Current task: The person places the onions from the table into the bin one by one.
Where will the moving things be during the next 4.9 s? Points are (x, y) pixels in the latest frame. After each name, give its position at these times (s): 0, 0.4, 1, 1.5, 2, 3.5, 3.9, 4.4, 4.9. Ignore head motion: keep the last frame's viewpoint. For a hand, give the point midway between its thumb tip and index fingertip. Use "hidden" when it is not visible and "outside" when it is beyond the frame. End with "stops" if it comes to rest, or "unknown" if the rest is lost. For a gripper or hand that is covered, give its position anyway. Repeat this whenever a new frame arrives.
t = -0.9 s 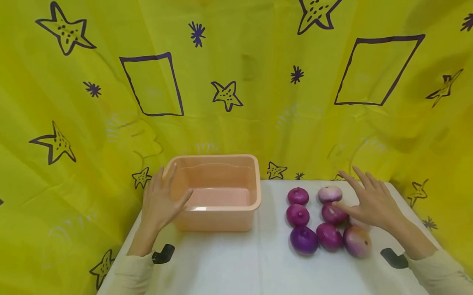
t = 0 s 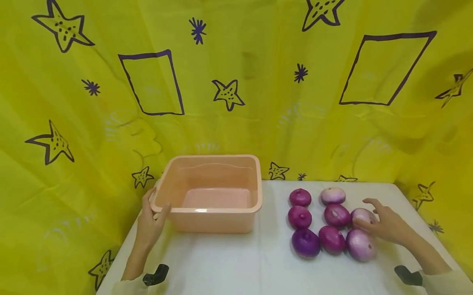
pale purple onion: (362, 219) (362, 219) (364, 220) (366, 206) (358, 172) (233, 158) (218, 164) (221, 197) (221, 197)
right hand: (364, 212) (366, 216) (366, 216) (366, 204) (361, 172) (234, 158) (219, 163) (218, 161) (225, 159)

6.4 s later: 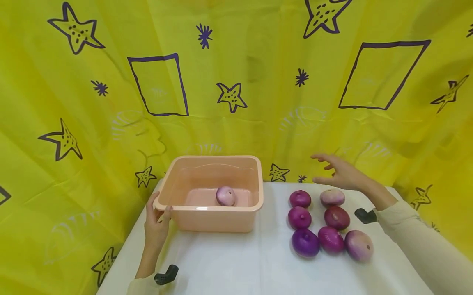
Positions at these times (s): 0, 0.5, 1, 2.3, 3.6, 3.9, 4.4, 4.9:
pale purple onion: (332, 197) (332, 197) (332, 198) (335, 192) (329, 160) (311, 156) (271, 156) (234, 159)
right hand: (317, 170) (332, 188) (339, 196) (340, 192) (335, 162) (317, 157) (275, 155) (243, 157)

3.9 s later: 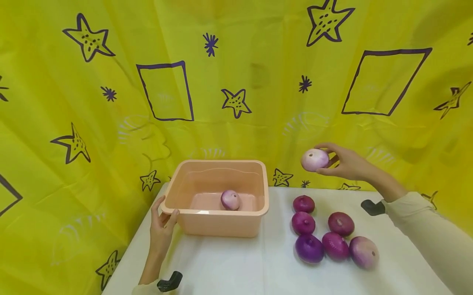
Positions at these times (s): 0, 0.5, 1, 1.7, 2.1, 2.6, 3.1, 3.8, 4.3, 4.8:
pale purple onion: (315, 160) (275, 158) (241, 161) (225, 166) (218, 192) stops
right hand: (321, 162) (279, 159) (247, 161) (226, 169) (224, 168) (240, 161) (274, 170) (334, 210) (361, 235) (368, 253)

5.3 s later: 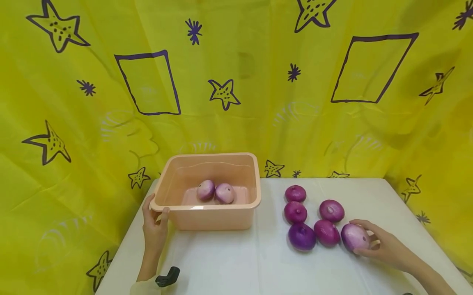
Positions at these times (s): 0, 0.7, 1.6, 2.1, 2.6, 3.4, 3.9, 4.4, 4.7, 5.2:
large pale purple onion: (355, 238) (362, 225) (360, 170) (350, 165) (330, 158) (246, 151) (221, 159) (231, 192) stops
right hand: (357, 238) (363, 223) (359, 171) (351, 166) (330, 159) (246, 153) (220, 160) (216, 159) (218, 157) (234, 158)

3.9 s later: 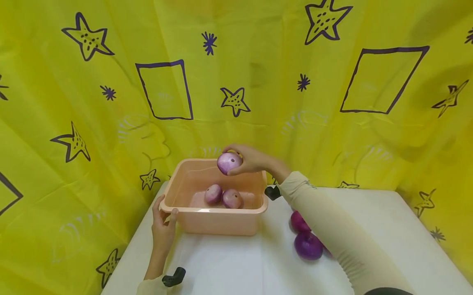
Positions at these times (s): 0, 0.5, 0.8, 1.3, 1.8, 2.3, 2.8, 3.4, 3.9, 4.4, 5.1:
large pale purple onion: (230, 163) (239, 197) stops
dark red onion: (341, 221) (341, 221) (341, 221) (341, 221) (341, 221) (341, 221) (341, 221) (341, 221) (340, 220) (342, 221) (343, 211)
right hand: (229, 165) (225, 163) (227, 161) (243, 162) (278, 170) (318, 182) (338, 193) (342, 216) (344, 223) (344, 223) (345, 211)

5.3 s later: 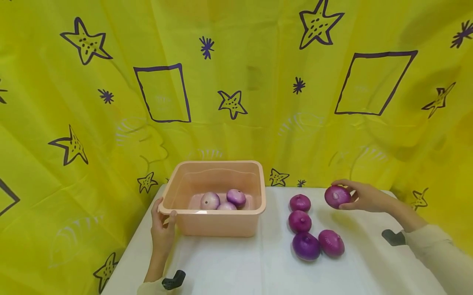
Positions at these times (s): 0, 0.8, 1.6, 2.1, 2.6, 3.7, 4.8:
dark red onion: (338, 197) (332, 164) (288, 153) (246, 158) (224, 165) (228, 196) (228, 196)
right hand: (340, 198) (336, 166) (290, 155) (247, 160) (224, 166) (228, 164) (300, 177)

